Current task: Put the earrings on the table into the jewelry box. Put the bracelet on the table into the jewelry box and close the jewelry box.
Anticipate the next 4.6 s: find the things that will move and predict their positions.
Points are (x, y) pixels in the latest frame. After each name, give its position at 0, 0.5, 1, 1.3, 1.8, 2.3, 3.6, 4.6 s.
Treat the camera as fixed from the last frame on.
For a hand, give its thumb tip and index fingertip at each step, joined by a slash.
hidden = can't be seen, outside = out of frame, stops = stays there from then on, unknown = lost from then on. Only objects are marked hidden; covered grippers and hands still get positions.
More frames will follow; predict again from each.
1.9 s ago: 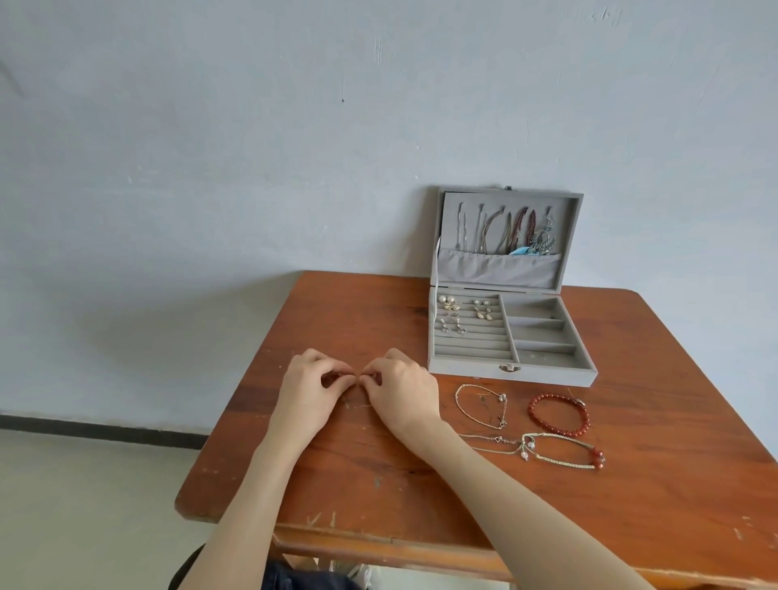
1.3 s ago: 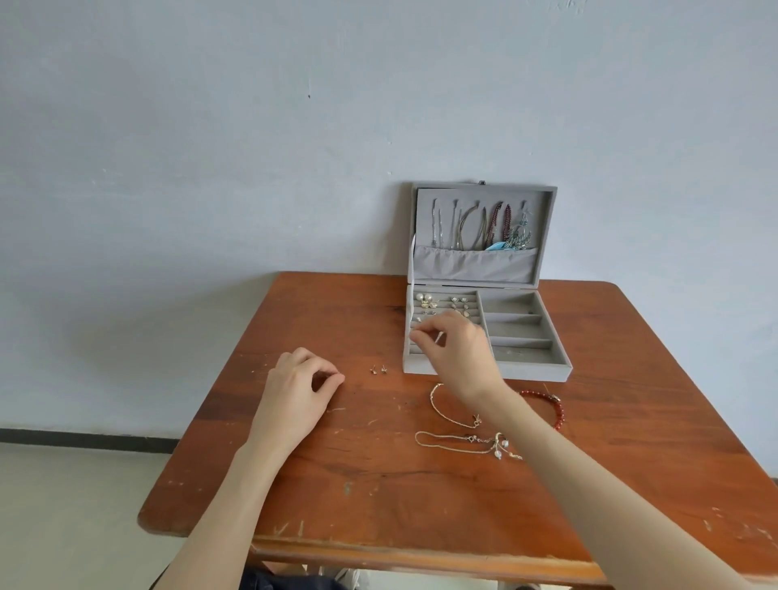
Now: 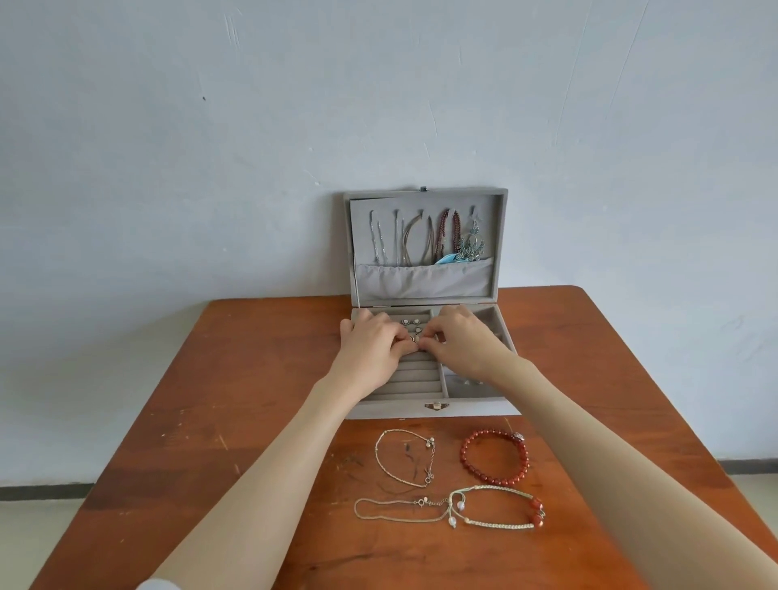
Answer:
thin silver bracelet: (405, 457) (405, 457) (405, 457) (405, 457) (412, 450) (441, 400) (461, 328) (465, 323)
left hand: (418, 334)/(409, 336) (417, 337)/(411, 333) (410, 368)/(423, 345) (396, 444)/(406, 446) (398, 445)/(395, 459) (432, 360)/(439, 368) (447, 308)/(446, 304) (477, 469)/(474, 467)
right hand: (419, 336)/(421, 338) (420, 338)/(423, 338) (437, 365)/(425, 356) (440, 415)/(426, 410) (432, 448)/(416, 427) (441, 412)/(431, 407) (488, 312)/(485, 308) (505, 442)/(495, 447)

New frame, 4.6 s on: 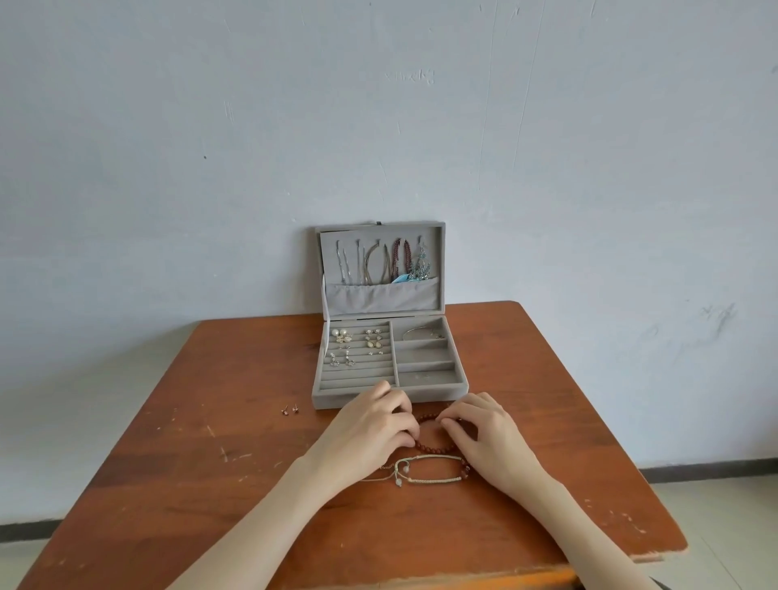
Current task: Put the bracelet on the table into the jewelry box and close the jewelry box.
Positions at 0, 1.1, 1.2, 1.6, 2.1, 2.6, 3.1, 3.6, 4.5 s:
red bead bracelet: (435, 433) (425, 350) stops
silver chain bracelet: (379, 473) (379, 473) (379, 473) (379, 473) (379, 473) (373, 471) (372, 459) (404, 412) (427, 367)
left hand: (419, 439)/(417, 439) (412, 331)/(409, 333) (412, 334)/(409, 336) (413, 336)/(412, 334) (407, 347)/(413, 340) (376, 461)/(370, 461) (389, 418)/(386, 430) (404, 363)/(406, 376) (411, 355)/(408, 358)
right hand: (442, 418)/(435, 424) (435, 333)/(437, 336) (433, 334)/(434, 336) (431, 338)/(431, 336) (438, 341)/(434, 337) (410, 432)/(403, 430) (414, 422)/(392, 425) (414, 424)/(408, 434) (448, 355)/(455, 361)

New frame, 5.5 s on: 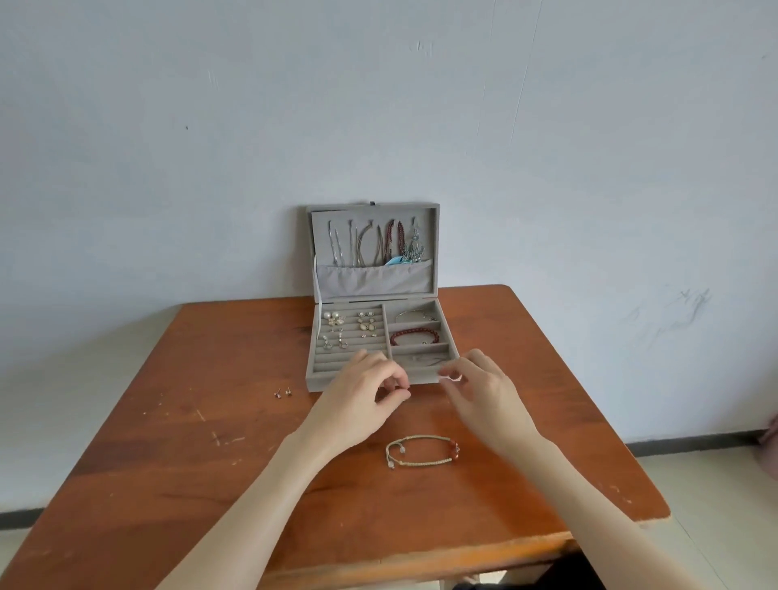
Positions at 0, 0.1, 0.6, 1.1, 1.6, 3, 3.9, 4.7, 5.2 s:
cream bracelet with red beads: (423, 451) (423, 451) (429, 443) (448, 403) (495, 315) (513, 309) stops
small dark bead earring: (278, 395) (278, 395) (278, 395) (278, 395) (278, 395) (278, 395) hidden (281, 399) (326, 392)
small dark bead earring: (288, 393) (288, 393) (288, 393) (288, 393) (288, 393) (288, 393) (288, 393) (293, 395) (378, 380)
left hand: (410, 389)/(406, 388) (418, 425)/(409, 423) (416, 435)/(411, 444) (441, 377)/(441, 383) (484, 294)/(487, 298) (430, 314)/(434, 291) (252, 408)/(253, 393) (281, 397)/(277, 394) (322, 388)/(319, 394)
right hand: (443, 380)/(440, 377) (439, 405)/(433, 403) (436, 430)/(430, 438) (470, 397)/(467, 409) (512, 320)/(512, 322) (468, 308)/(468, 290) (287, 417)/(289, 402) (294, 399)/(300, 402) (388, 385)/(384, 384)

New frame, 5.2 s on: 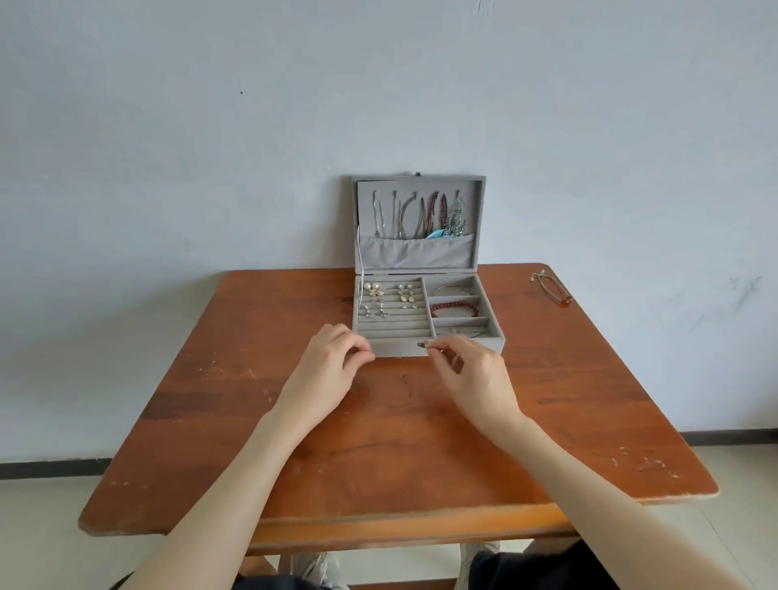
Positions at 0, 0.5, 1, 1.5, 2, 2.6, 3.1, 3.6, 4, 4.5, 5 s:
gray jewelry box: (421, 281) (421, 281) (421, 281) (421, 281) (421, 281) (420, 279) (423, 279) (421, 307) (422, 305) (421, 305) (404, 282)
small dark bead earring: (373, 355) (553, 324) (579, 315) stops
small dark bead earring: (424, 346) (593, 314) (581, 315) (582, 317) hidden hidden hidden (585, 314) stops
left hand: (369, 351)/(366, 357) (545, 319)/(552, 323) (573, 311)/(579, 315) (566, 311)/(571, 303) (528, 283)/(535, 271) (381, 217)/(384, 184) (382, 216)/(396, 187) (376, 311)/(381, 294) (395, 349)/(413, 322) (405, 339)/(412, 313) (398, 296)/(400, 273)
right hand: (434, 351)/(429, 351) (597, 316)/(592, 320) (584, 315)/(580, 317) (588, 317)/(579, 314) (569, 287)/(563, 279) (450, 189)/(447, 171) (458, 202)/(459, 199) (466, 322)/(455, 302) (458, 321)/(451, 317) (444, 335)/(439, 300) (418, 301)/(417, 271)

